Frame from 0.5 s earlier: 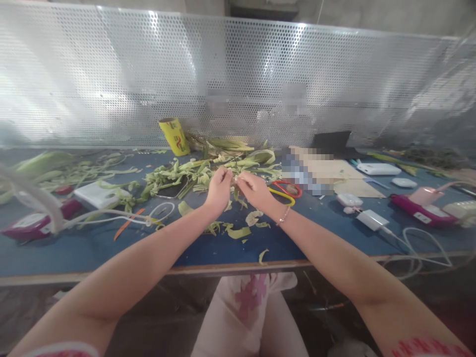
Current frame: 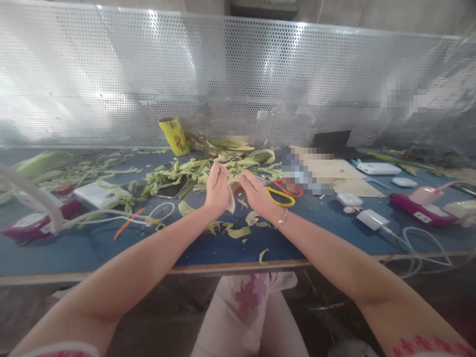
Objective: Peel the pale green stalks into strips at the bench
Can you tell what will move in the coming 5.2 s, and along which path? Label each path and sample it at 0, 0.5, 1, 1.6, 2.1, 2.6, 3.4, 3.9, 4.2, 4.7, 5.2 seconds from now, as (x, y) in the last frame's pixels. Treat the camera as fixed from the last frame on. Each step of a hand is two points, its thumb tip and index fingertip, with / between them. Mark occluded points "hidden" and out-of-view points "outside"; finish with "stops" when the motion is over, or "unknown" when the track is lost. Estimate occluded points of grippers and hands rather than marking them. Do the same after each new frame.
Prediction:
pale green stalk piece: (231, 186) (234, 185) (238, 182) (239, 181) (240, 179) (238, 177) (243, 178) (242, 178) (242, 177) (242, 176) (248, 174)
left hand: (228, 164)/(225, 178) (224, 164)/(225, 174) (235, 173)/(233, 179) (236, 174)/(232, 180) (232, 167)/(229, 178) (233, 173)/(233, 176) (237, 175)/(237, 179) unknown
right hand: (239, 176)/(242, 187) (243, 171)/(244, 181) (241, 173)/(240, 180) (247, 168)/(248, 178) (249, 166)/(250, 177) (237, 172)/(244, 183) (245, 168)/(250, 179) (246, 168)/(249, 178) (246, 167)/(249, 177) (245, 168)/(247, 177) (256, 163)/(258, 173)

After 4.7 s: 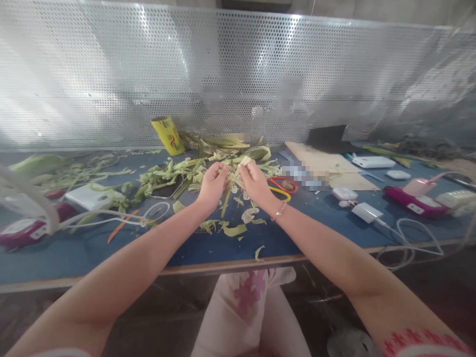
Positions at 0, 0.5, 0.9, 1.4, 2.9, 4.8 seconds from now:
left hand: (229, 165)/(227, 173) (229, 170)/(231, 172) (241, 177)/(237, 177) (237, 176)/(237, 172) (236, 180)/(235, 177) (225, 164)/(222, 177)
right hand: (239, 166)/(242, 175) (250, 161)/(253, 171) (247, 165)/(251, 163) (234, 177)/(230, 163) (235, 175)/(238, 174) (233, 179)/(230, 178)

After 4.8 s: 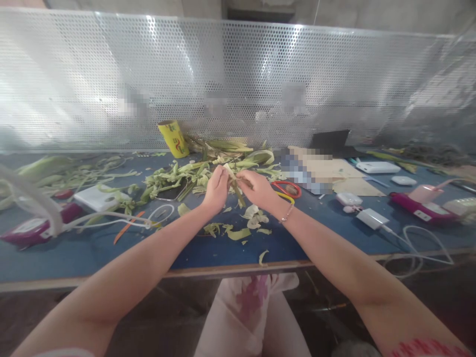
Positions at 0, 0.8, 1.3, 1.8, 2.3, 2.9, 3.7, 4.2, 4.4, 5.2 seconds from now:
left hand: (230, 167)/(226, 180) (236, 171)/(235, 179) (226, 169)/(227, 176) (221, 165)/(221, 177) (227, 167)/(225, 174) (235, 172)/(239, 178) (231, 170)/(227, 176) (238, 172)/(233, 181) (236, 176)/(234, 178) (241, 183)/(236, 181)
right hand: (237, 183)/(234, 181) (245, 170)/(248, 172) (237, 177)/(241, 180) (236, 176)/(242, 180) (244, 170)/(249, 175) (239, 177)/(244, 181) (237, 179)/(243, 182) (238, 176)/(240, 178) (243, 172)/(246, 176) (249, 169)/(250, 172)

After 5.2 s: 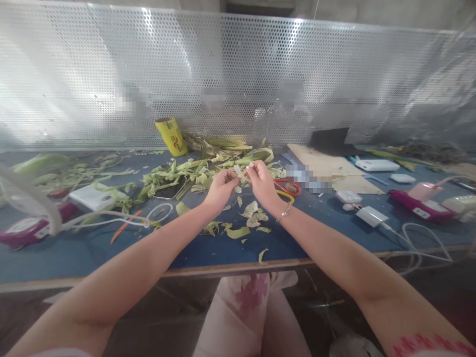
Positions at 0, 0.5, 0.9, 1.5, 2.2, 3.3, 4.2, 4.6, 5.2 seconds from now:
pale green stalk piece: (240, 174) (239, 172) (231, 172) (229, 172) (228, 172) (239, 174) (230, 174) (230, 174) (235, 179)
right hand: (248, 168)/(249, 170) (244, 171)/(245, 174) (243, 173)/(243, 175) (242, 171)/(242, 173) (243, 169)/(244, 172) (250, 164)/(252, 168) (235, 178)/(239, 180) (235, 182)/(238, 182) (240, 184)/(228, 172)

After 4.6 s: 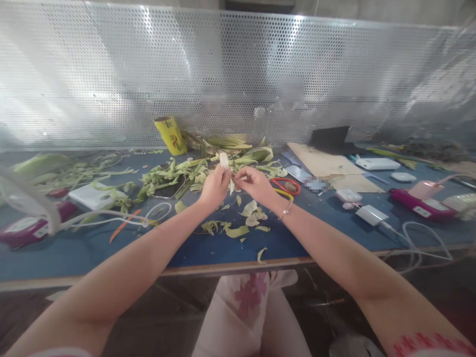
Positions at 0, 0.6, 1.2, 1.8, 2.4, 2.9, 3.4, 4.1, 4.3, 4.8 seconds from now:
left hand: (233, 173)/(229, 178) (233, 177)/(235, 176) (230, 175)/(230, 170) (235, 177)/(237, 171) (235, 175)/(240, 171) (228, 171)/(231, 171) (227, 174)/(232, 171) (233, 174)/(234, 173) (234, 176)/(234, 174) (229, 174)/(230, 171)
right hand: (234, 181)/(237, 181) (239, 183)/(227, 171) (234, 184)/(234, 181) (235, 171)/(240, 179) (238, 173)/(239, 176) (239, 178)/(240, 172) (242, 167)/(237, 169) (241, 173)/(238, 176) (241, 173)/(236, 175) (241, 178)/(228, 172)

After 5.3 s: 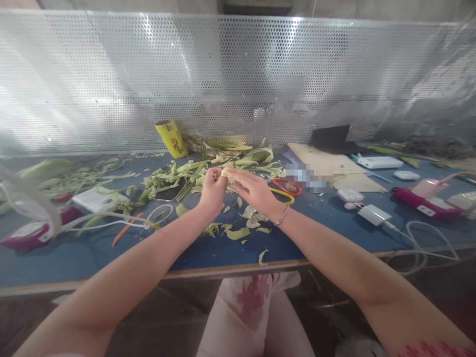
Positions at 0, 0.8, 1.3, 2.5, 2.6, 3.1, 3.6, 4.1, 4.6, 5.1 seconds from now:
pale green stalk piece: (226, 176) (233, 173) (236, 175) (242, 179) (242, 179) (241, 180) (241, 176) (242, 174) (243, 173) (238, 180)
left hand: (226, 172)/(222, 174) (231, 172)/(232, 172) (234, 171)/(232, 176) (237, 182)/(237, 186) (237, 181)/(236, 186) (234, 178)/(233, 183) (233, 179)/(232, 182) (235, 181)/(236, 185) (237, 182)/(237, 187) (236, 180)/(233, 185)
right hand: (234, 187)/(222, 174) (243, 177)/(231, 170) (242, 180)/(233, 174) (245, 172)/(246, 176) (245, 172)/(246, 176) (246, 172)/(248, 176) (250, 166)/(250, 175) (244, 167)/(243, 170) (245, 171)/(248, 165) (239, 176)/(236, 177)

